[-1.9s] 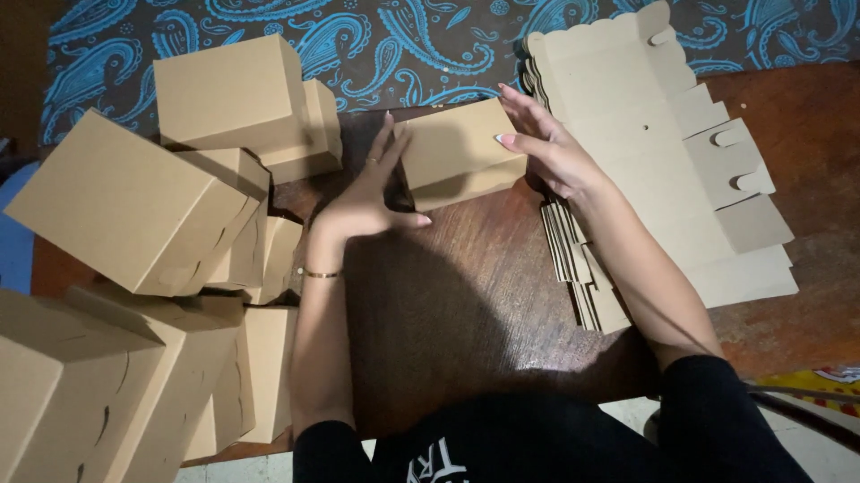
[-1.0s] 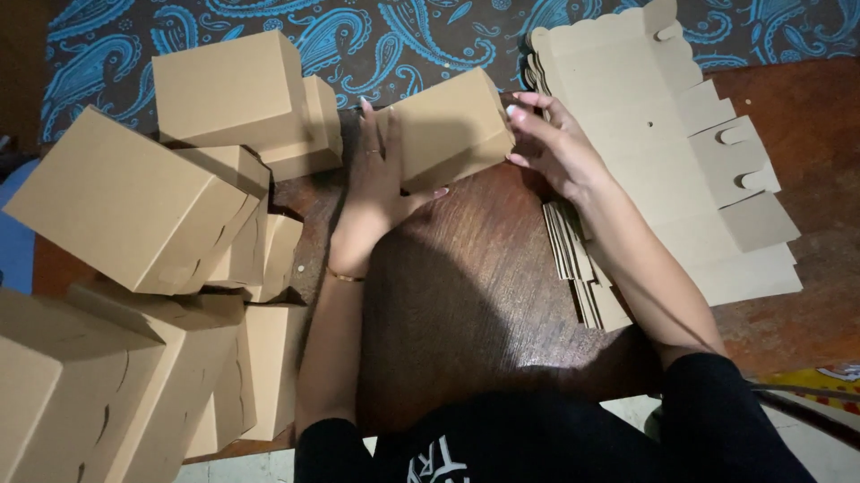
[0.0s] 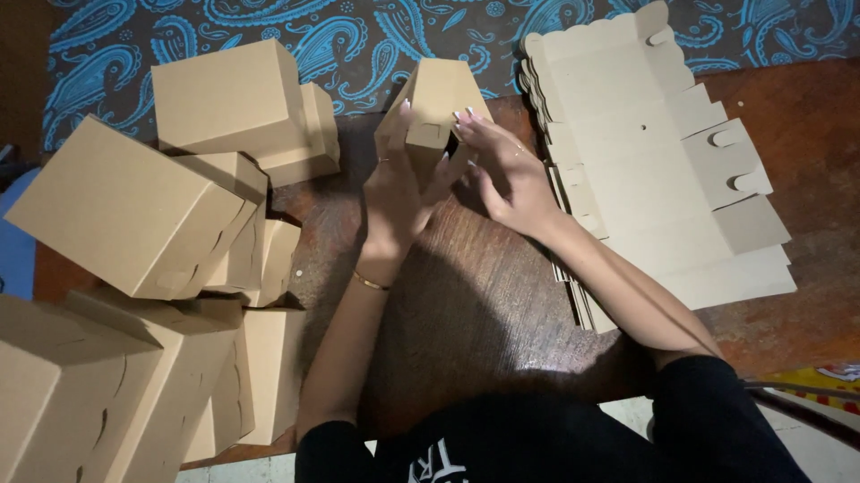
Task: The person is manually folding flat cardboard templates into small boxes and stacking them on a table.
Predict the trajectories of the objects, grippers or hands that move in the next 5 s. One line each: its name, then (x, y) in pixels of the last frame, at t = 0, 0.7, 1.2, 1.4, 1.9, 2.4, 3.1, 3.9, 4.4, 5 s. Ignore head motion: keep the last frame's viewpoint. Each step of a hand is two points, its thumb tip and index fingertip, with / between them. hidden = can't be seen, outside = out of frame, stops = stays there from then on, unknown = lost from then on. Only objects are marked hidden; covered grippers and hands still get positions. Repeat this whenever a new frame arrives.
small brown cardboard box: (437, 118) (447, 119) (443, 112) (439, 125) (438, 143) (437, 133) (392, 31) (368, 36) (345, 49) (344, 50)
left hand: (447, 160)/(406, 107) (470, 167)/(425, 111) (487, 160)/(462, 116) (492, 191)/(480, 126) (445, 164)/(428, 125) (415, 138)/(380, 124) (363, 41)/(330, 17) (420, 82)/(443, 38) (399, 82)/(418, 31) (397, 87)/(412, 38)
right hand: (470, 165)/(459, 131) (476, 149)/(476, 140) (487, 166)/(486, 145) (483, 141)/(504, 100) (468, 161)/(471, 118) (472, 149)/(502, 107) (450, 187)/(460, 135) (435, 214)/(429, 176) (431, 214)/(426, 173) (429, 212)/(423, 172)

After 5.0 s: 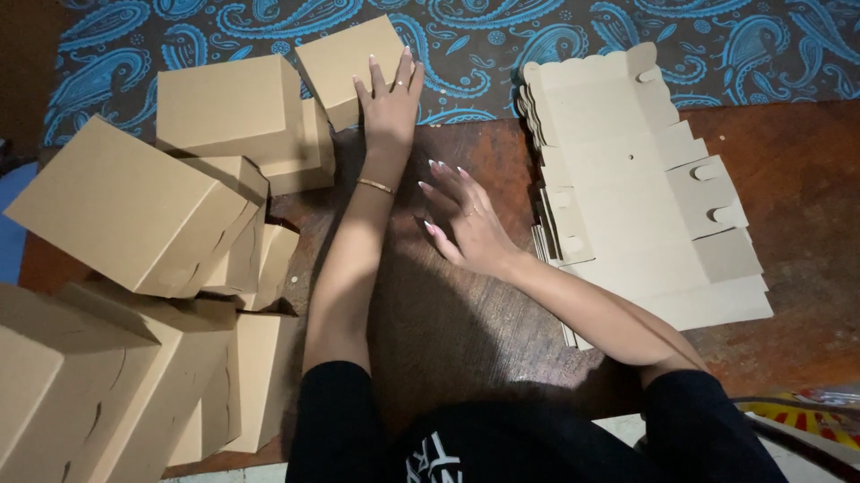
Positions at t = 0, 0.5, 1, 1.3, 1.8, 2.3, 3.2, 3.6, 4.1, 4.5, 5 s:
small brown cardboard box: (352, 67) (355, 68) (360, 71) (360, 71) (371, 69) (373, 69) (387, 69) (375, 13) (187, 60) (200, 79) (206, 76)
left hand: (401, 104)/(418, 60) (401, 104)/(423, 69) (459, 174)/(453, 109) (477, 192)/(462, 139) (423, 112)/(350, 34) (407, 86)/(391, 73) (411, 120)/(355, 103) (486, 165)/(436, 120) (473, 172)/(454, 132) (475, 177)/(457, 147) (484, 162)/(445, 124)
right hand: (428, 225)/(424, 186) (428, 223)/(424, 182) (483, 194)/(482, 137) (552, 242)/(589, 233) (553, 239)/(587, 241) (546, 160)/(571, 174) (437, 54)/(453, 72) outside (245, 10)/(264, 47) (246, 31)/(285, 43) (522, 108)/(530, 72)

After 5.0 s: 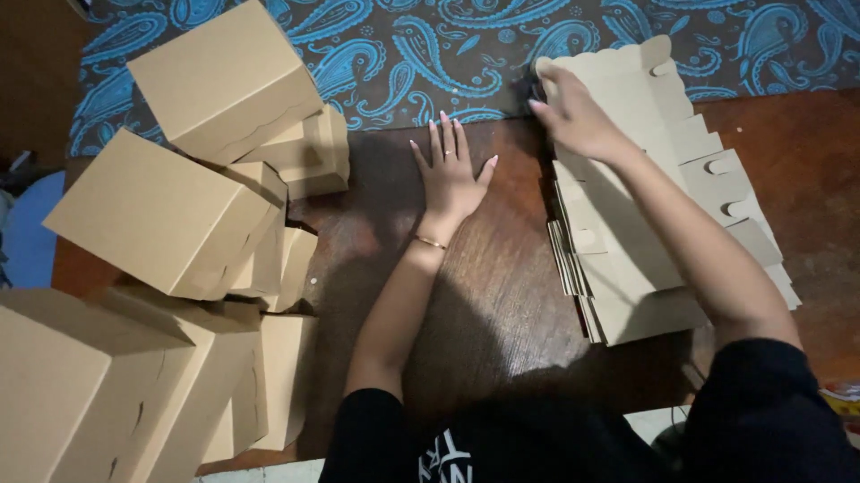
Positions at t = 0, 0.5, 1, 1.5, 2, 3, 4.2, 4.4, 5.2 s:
flat cardboard box template: (648, 190) (648, 190) (645, 186) (647, 185) (646, 187) (648, 187) (495, 201) (474, 223) (475, 248)
left hand: (496, 158)/(457, 122) (492, 159)/(456, 124) (497, 163)/(472, 118) (590, 236)/(600, 176) (587, 235)/(599, 179) (576, 237)/(587, 224) (409, 110)/(446, 106) (416, 127)/(387, 114) (394, 157)/(404, 127)
right hand: (534, 104)/(542, 67) (561, 203)/(581, 137) (597, 187)/(586, 156) (601, 182)/(578, 177) (612, 184)/(618, 185) (632, 202)/(630, 216) (519, 252)/(509, 257) (464, 309)/(454, 295) (518, 134)/(515, 85)

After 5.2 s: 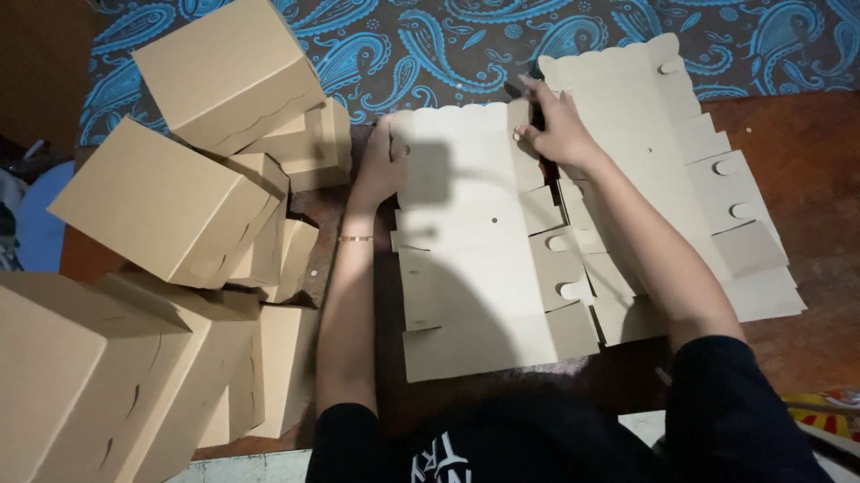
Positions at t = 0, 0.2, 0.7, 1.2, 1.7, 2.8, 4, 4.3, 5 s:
flat cardboard box template: (477, 241) (475, 243) (473, 246) (474, 245) (473, 244) (470, 242) (466, 244) (467, 252) (459, 254)
left hand: (398, 148)/(408, 118) (393, 162)/(407, 141) (424, 164)/(436, 148) (414, 169)/(437, 149) (462, 249)/(478, 223) (496, 311)/(492, 254) (492, 309)/(488, 252) (491, 307)/(483, 252) (476, 289)/(458, 273)
right hand: (524, 128)/(521, 78) (528, 137)/(508, 126) (514, 151)/(503, 147) (507, 150)/(500, 148) (513, 142)/(504, 130) (474, 165)/(464, 145) (481, 184)/(469, 169) (477, 230)/(472, 205) (471, 269)/(461, 236)

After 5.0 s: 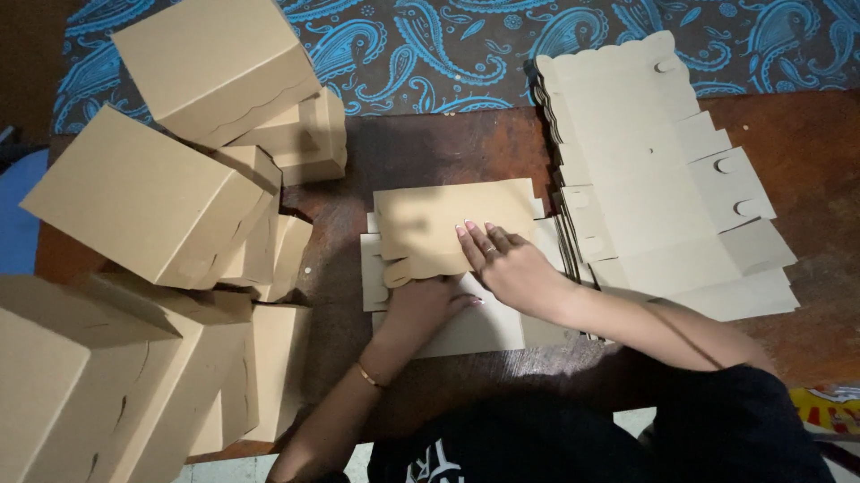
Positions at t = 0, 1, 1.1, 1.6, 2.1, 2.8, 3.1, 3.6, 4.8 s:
flat cardboard box template: (460, 255) (459, 249) (457, 240) (460, 225) (461, 223) (462, 213) stops
left hand: (477, 290)/(457, 274) (484, 365)/(478, 279) (484, 366)/(479, 279) (485, 369)/(481, 279) (489, 334)/(481, 292) (432, 277)/(411, 260) (433, 270)/(406, 247) (439, 273)/(392, 251) (433, 276)/(402, 245)
right hand: (471, 270)/(462, 236) (483, 212)/(521, 223) (498, 169)/(501, 150) (474, 206)/(470, 165) (489, 337)/(486, 274) (509, 299)/(518, 274) (507, 263)/(516, 260) (513, 279)/(528, 274) (497, 311)/(481, 270)

